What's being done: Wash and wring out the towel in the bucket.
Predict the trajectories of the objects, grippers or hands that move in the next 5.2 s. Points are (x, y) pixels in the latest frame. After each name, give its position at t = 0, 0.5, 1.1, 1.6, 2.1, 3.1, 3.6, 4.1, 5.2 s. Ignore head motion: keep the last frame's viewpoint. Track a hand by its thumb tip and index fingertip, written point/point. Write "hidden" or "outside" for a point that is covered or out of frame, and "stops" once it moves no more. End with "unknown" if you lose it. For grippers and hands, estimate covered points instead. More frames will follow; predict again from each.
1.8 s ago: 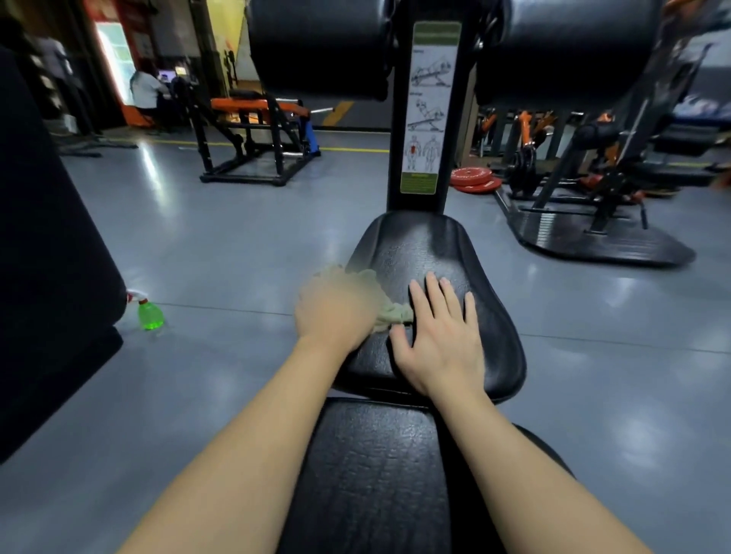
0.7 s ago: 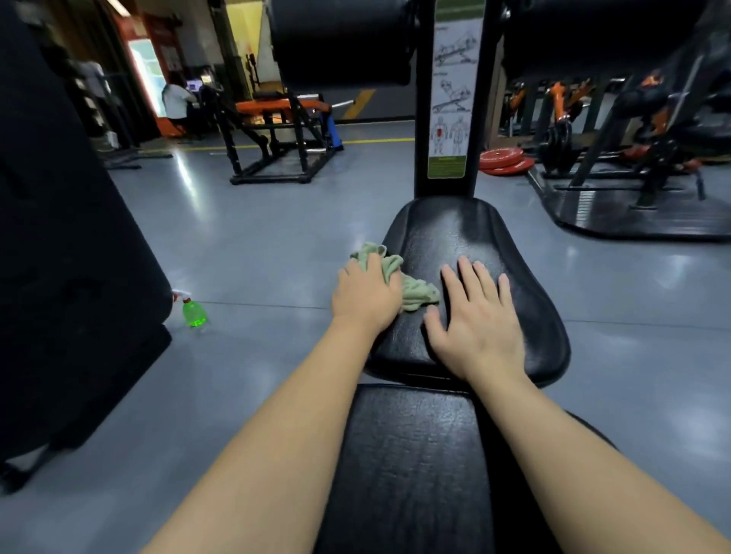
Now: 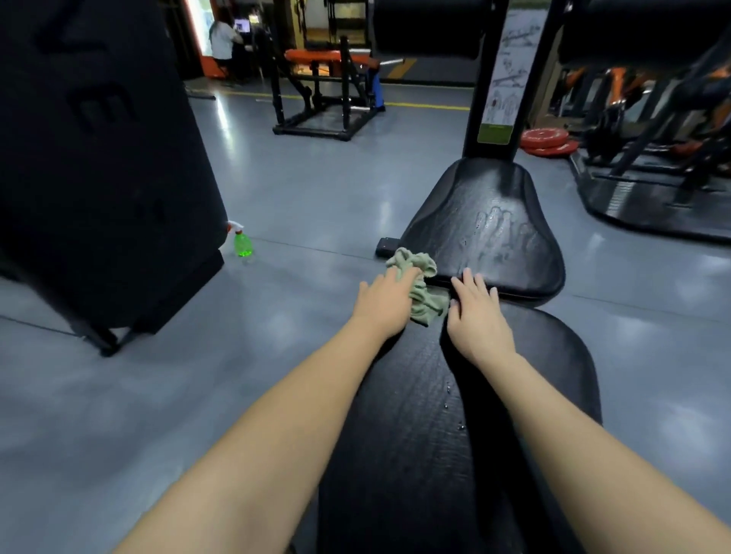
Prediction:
light green towel: (418, 283) (267, 412) (233, 540) (243, 553) (236, 519) (241, 498) outside (240, 510) (246, 529)
left hand: (401, 298)/(413, 274) (270, 403)/(266, 397) (215, 551)/(230, 541) (243, 542)/(230, 534) (231, 500)/(247, 518) (238, 484)/(258, 502) (240, 549)/outside (240, 506)/(226, 522) (243, 504)/(244, 512)
right hand: (456, 303)/(458, 277) (288, 415)/(285, 405) (251, 544)/(250, 519) outside/(258, 525) (238, 506)/(248, 508) (234, 485)/(230, 491) (264, 541)/(264, 524) (246, 478)/(243, 485) (252, 505)/(264, 501)

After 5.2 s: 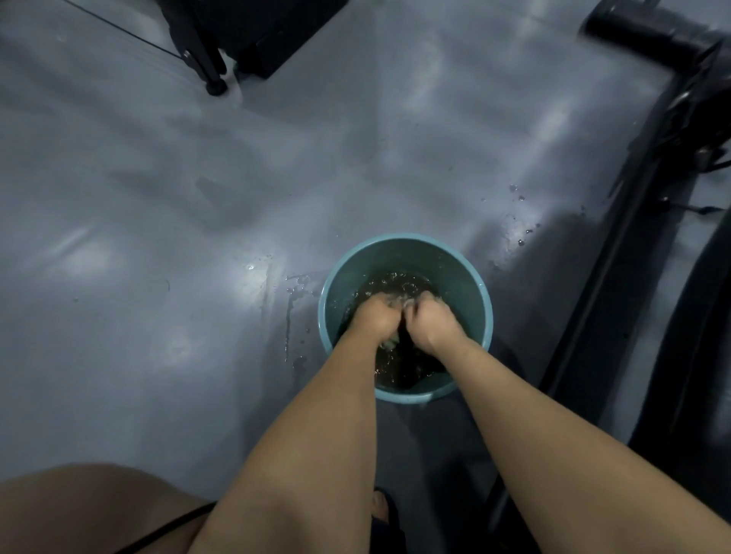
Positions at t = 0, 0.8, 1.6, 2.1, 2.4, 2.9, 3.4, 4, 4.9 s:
light green towel: (397, 326) (409, 298) (406, 331) (415, 296) (415, 277) (424, 280) (422, 294) (433, 286) (422, 267)
left hand: (396, 300)/(391, 307) (394, 266)/(407, 283) (392, 312)/(387, 326) (419, 266)/(420, 282) (411, 248)/(442, 271) (462, 226)/(451, 268) (432, 249)/(402, 271) (427, 238)/(410, 270) (442, 214)/(429, 253)
right hand: (411, 305)/(418, 304) (428, 271)/(408, 283) (407, 316)/(404, 323) (418, 264)/(415, 270) (426, 301)/(418, 261) (440, 296)/(436, 269) (407, 333)/(428, 296) (430, 314)/(451, 301) (438, 286)/(441, 276)

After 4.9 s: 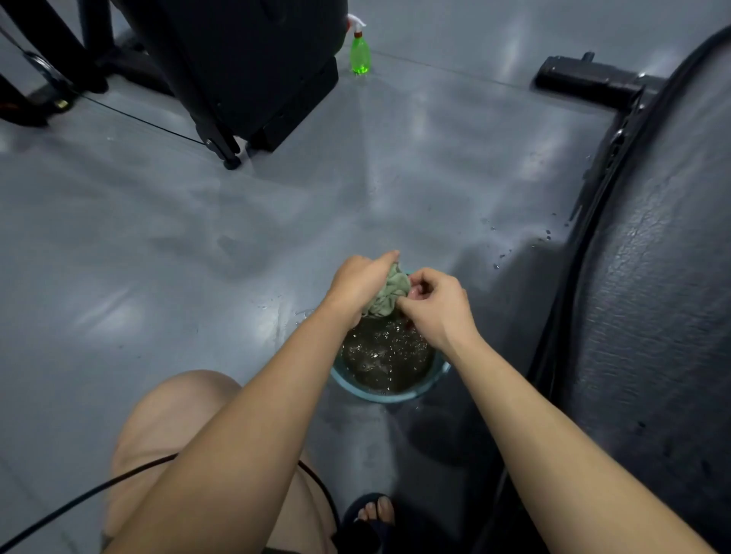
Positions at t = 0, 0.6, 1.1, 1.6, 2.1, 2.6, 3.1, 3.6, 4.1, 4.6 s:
light green towel: (388, 290) (403, 294) (368, 259) (401, 271) (387, 272) (383, 274) (388, 276) (395, 269) (409, 263) (477, 240)
left hand: (398, 250)/(394, 279) (431, 278)/(420, 287) (385, 257)/(379, 271) (411, 264)/(401, 286) (403, 258)/(388, 289) (397, 264)/(383, 292) (402, 268)/(384, 295) (406, 264)/(388, 289) (419, 259)/(406, 273) (477, 176)/(491, 187)
right hand: (402, 303)/(402, 295) (411, 299)/(429, 288) (397, 305)/(385, 281) (419, 281)/(395, 287) (413, 245)/(362, 284) (411, 245)/(352, 282) (411, 256)/(363, 291) (411, 255)/(377, 285) (415, 246)/(386, 267) (462, 199)/(459, 222)

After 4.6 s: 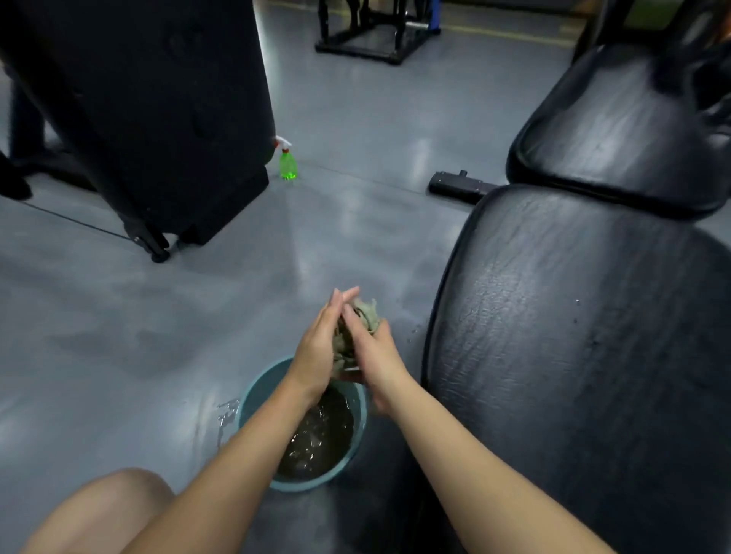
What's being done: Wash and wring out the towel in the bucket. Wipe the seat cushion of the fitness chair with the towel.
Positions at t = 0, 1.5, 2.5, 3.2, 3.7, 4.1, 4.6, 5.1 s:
light green towel: (354, 331) (520, 192) (565, 193) (606, 207) (646, 223) (502, 174) (647, 213) (669, 231)
left hand: (342, 288)/(362, 291) (515, 228)/(484, 204) (514, 234)/(480, 210) (519, 230)/(484, 209) (515, 232)/(482, 210) (512, 234)/(481, 211) (518, 230)/(485, 207) (510, 234)/(482, 212)
right hand: (338, 302)/(347, 315) (512, 195)/(525, 180) (557, 184)/(574, 186) (600, 205)/(618, 204) (635, 211)/(646, 217) (498, 167)/(505, 174) (644, 200)/(655, 205) (684, 197)/(686, 212)

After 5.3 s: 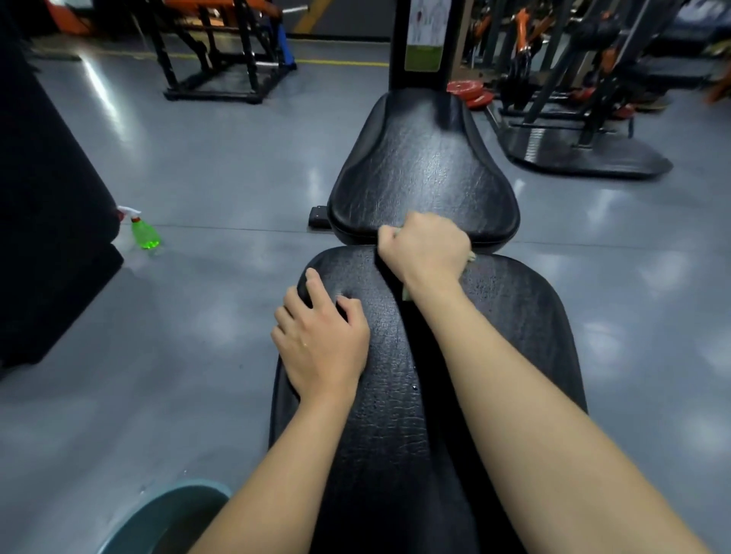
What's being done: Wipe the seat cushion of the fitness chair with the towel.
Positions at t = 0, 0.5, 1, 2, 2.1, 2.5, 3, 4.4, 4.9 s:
light green towel: (434, 265) (375, 256) (536, 284) (456, 257) (478, 273) (483, 285) (460, 266) (485, 270) (320, 274)
left hand: (337, 306)/(308, 284) (339, 303)/(311, 285) (341, 306)/(309, 285) (331, 298)/(307, 291) (332, 297)/(306, 302) (316, 357)/(282, 308) (344, 342)/(318, 313) (310, 342)/(305, 325) (303, 344)/(295, 329)
right hand: (398, 226)/(413, 231) (368, 256)/(382, 256) (537, 250)/(542, 263) (458, 256)/(463, 260) (482, 275)/(488, 283) (473, 317)/(479, 287) (447, 265)/(465, 257) (473, 262)/(490, 260) (306, 277)/(325, 273)

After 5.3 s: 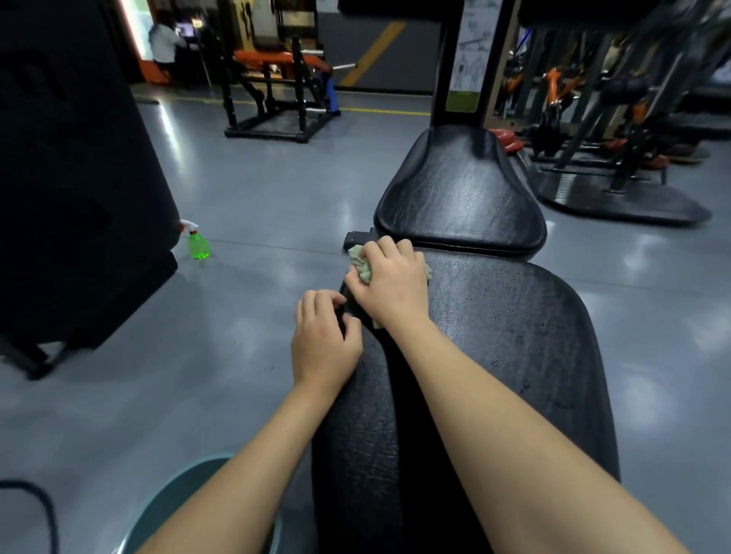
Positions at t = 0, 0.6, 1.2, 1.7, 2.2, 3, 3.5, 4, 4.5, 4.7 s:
light green towel: (368, 267) (370, 268) (547, 293) (378, 275) (505, 274) (386, 266) (491, 271) (555, 317) (458, 294) (350, 272)
left hand: (345, 320)/(341, 307) (344, 312)/(338, 302) (346, 310)/(340, 303) (336, 353)/(321, 332) (354, 341)/(331, 324) (356, 339)/(335, 326) (358, 337)/(336, 327) (352, 337)/(332, 325) (358, 342)/(339, 332) (356, 342)/(337, 333)
right hand: (356, 270)/(371, 265) (360, 267)/(375, 262) (544, 294)/(561, 299) (339, 271)/(350, 266) (497, 269)/(514, 272) (353, 257)/(355, 246) (485, 276)/(486, 268) (554, 339)/(557, 295) (438, 301)/(452, 290) (330, 278)/(344, 264)

